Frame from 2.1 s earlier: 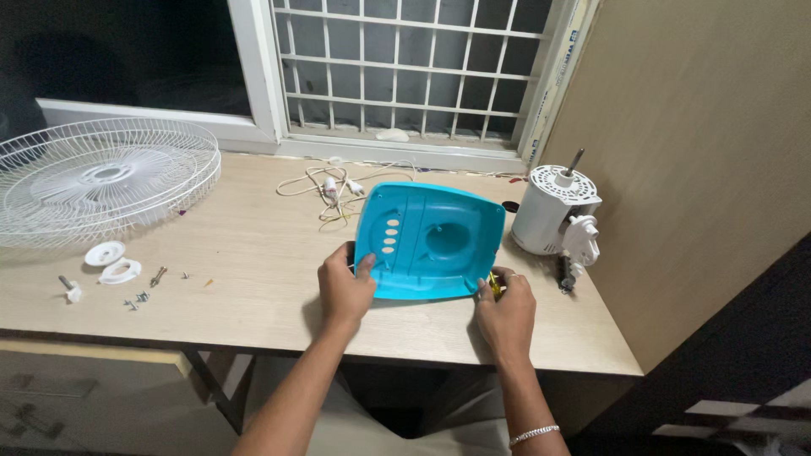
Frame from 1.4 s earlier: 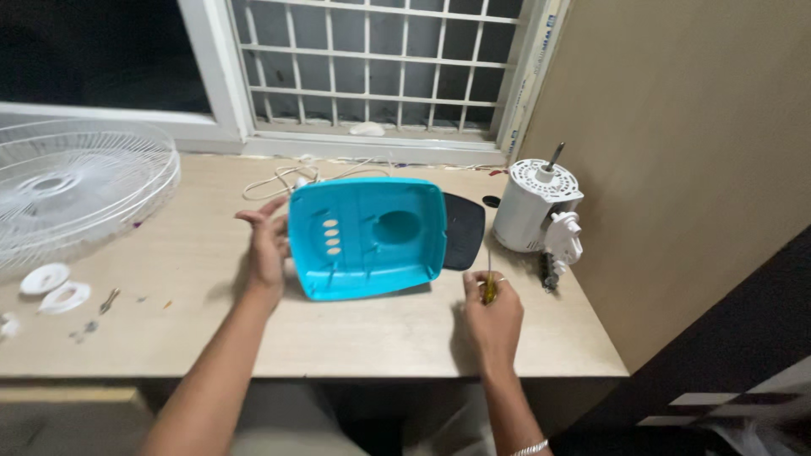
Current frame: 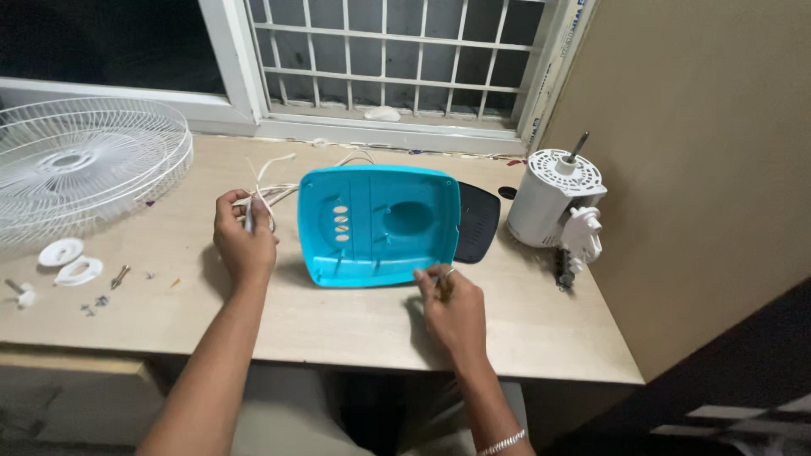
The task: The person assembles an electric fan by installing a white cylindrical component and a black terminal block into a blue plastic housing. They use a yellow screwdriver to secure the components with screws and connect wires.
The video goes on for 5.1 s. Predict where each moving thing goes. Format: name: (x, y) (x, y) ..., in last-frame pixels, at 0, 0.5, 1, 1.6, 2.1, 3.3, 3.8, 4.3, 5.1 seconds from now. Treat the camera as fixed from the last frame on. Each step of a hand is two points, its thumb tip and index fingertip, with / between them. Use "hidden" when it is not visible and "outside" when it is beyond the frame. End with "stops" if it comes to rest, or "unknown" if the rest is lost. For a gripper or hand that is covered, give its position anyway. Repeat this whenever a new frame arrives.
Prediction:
blue plastic fan base housing: (379, 225) (389, 229) (382, 223) (376, 216) (373, 217) (391, 223) (401, 232) (405, 228) (413, 232)
yellow screwdriver: (444, 284) (464, 268) (481, 241) (421, 273) (432, 277) (456, 276) (474, 274) (476, 297) (476, 297)
white cylindrical capacitor with power cord: (248, 219) (302, 248) (280, 234) (295, 235) (288, 229) (295, 228) (303, 238) (318, 244) (337, 258)
left hand: (259, 203)/(247, 199) (304, 220)/(309, 226) (319, 226)/(294, 216) (328, 239)/(306, 218) (313, 227)/(295, 208) (322, 227)/(299, 212) (333, 237)/(315, 223) (335, 259)/(320, 216) (324, 239)/(307, 225)
right hand: (419, 275)/(424, 282) (452, 256)/(453, 263) (451, 231)/(475, 220) (407, 275)/(416, 282) (411, 265)/(410, 258) (431, 274)/(459, 251) (469, 294)/(474, 280) (370, 272)/(372, 249) (332, 263)/(337, 222)

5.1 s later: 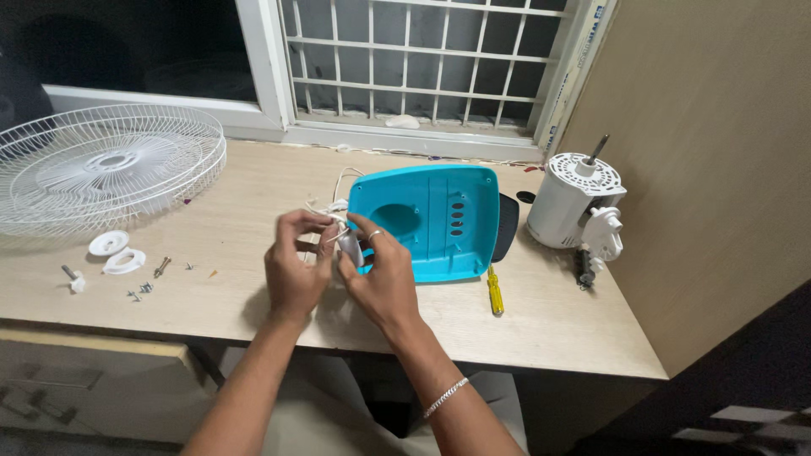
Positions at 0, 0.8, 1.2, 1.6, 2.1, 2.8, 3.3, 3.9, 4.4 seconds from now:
white cylindrical capacitor with power cord: (348, 250) (378, 294) (459, 274) (446, 281) (424, 289) (472, 274) (434, 290) (406, 301) (421, 297)
left hand: (334, 230)/(317, 216) (233, 166)/(241, 168) (142, 165)/(141, 157) (232, 217)/(168, 190) (369, 293)/(367, 260) (249, 141)/(259, 137) (355, 231)/(333, 214) (311, 191)/(294, 176) (341, 275)/(350, 268)
right hand: (343, 255)/(348, 212) (370, 298)/(364, 276) (475, 238)/(457, 249) (457, 244)/(439, 255) (431, 253)/(417, 261) (459, 247)/(459, 263) (408, 271)/(423, 280) (377, 292)/(392, 297) (392, 288)/(412, 259)

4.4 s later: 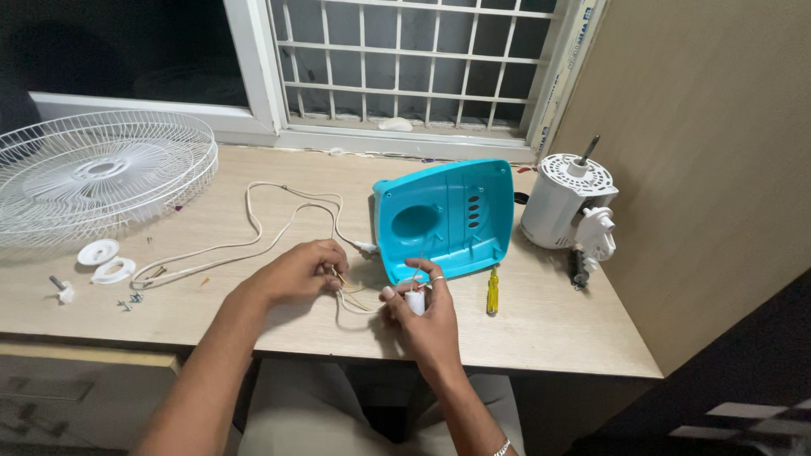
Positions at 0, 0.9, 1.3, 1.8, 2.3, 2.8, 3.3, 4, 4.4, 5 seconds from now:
blue plastic fan base housing: (444, 219) (444, 219) (444, 219) (444, 219) (433, 234) (417, 259) (417, 255) (415, 251) stops
white cylindrical capacitor with power cord: (414, 301) (417, 322) (439, 298) (439, 268) (429, 256) (429, 247) (419, 256) stops
left hand: (334, 282)/(343, 274) (339, 219)/(348, 204) (340, 211)/(335, 216) (376, 233)/(345, 193) (371, 241)/(359, 222) (350, 258)/(340, 228) (396, 296)/(383, 242) (395, 269)/(407, 228) (378, 265)/(399, 230) (384, 265)/(394, 246)
right hand: (385, 293)/(405, 264) (417, 266)/(416, 282) (456, 244)/(433, 251) (448, 235)/(432, 235) (430, 261)/(439, 226) (437, 235)/(429, 230) (426, 260)/(425, 248) (425, 258)/(424, 249) (427, 259)/(423, 249) (419, 260)/(421, 253)

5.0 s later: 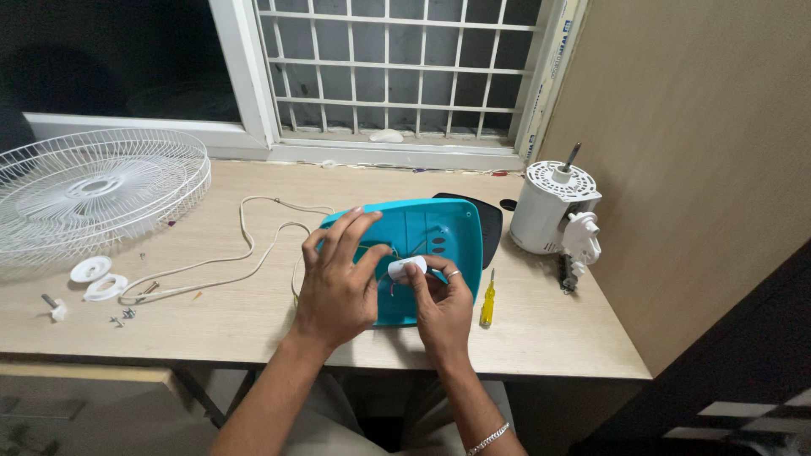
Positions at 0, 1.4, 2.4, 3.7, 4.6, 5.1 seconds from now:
white cylindrical capacitor with power cord: (405, 269) (387, 271) (385, 269) (388, 271) (393, 266) (394, 266)
left hand: (375, 276)/(384, 256) (396, 290)/(386, 265) (305, 303)/(300, 293) (137, 298)/(142, 288) (382, 250)/(381, 247) (389, 250)/(382, 219)

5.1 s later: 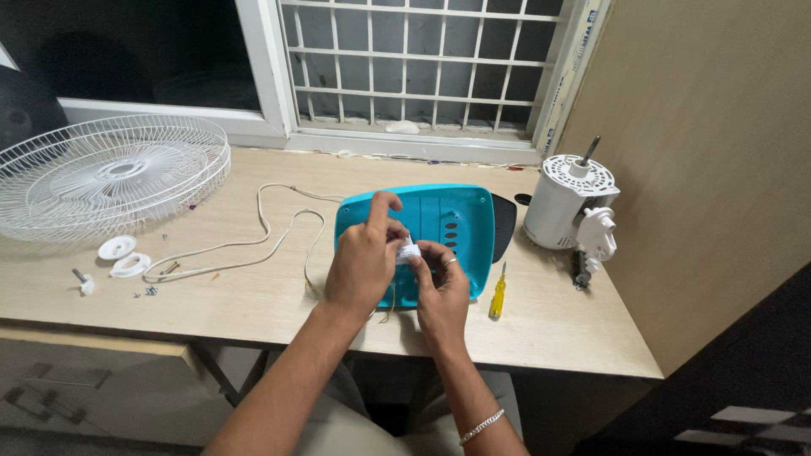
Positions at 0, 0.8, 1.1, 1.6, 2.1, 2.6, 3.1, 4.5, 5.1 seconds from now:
yellow screwdriver: (498, 294) (498, 294) (498, 294) (498, 294) (498, 294) (498, 294) (498, 294) (462, 255) (455, 261)
left hand: (403, 237)/(397, 206) (404, 236)/(394, 185) (405, 237)/(398, 192) (406, 235)/(395, 192) (408, 238)/(407, 202) (406, 239)/(404, 183) (408, 240)/(401, 185) (414, 250)/(399, 185) (415, 241)/(400, 185)
right hand: (412, 256)/(415, 247) (412, 258)/(414, 248) (412, 259)/(415, 246) (413, 258)/(416, 246) (415, 256)/(415, 247) (413, 257)/(414, 246) (415, 258)/(417, 246) (460, 260)/(467, 253) (455, 262)/(461, 257)

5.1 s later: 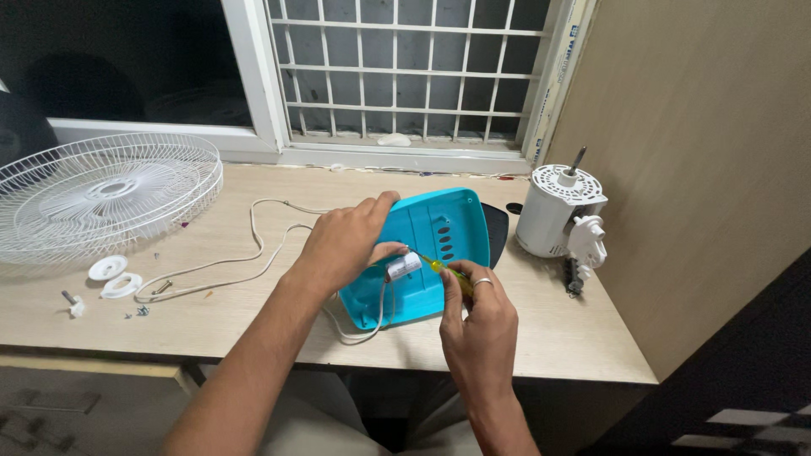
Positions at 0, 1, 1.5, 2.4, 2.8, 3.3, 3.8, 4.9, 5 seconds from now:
right hand: (446, 273)/(452, 268) (446, 278)/(452, 271) (437, 276)/(439, 266) (425, 276)/(443, 259) (428, 261)/(445, 264) (432, 263)/(445, 273) (430, 266)/(440, 267) (431, 280)/(433, 268) (430, 275)/(436, 270)

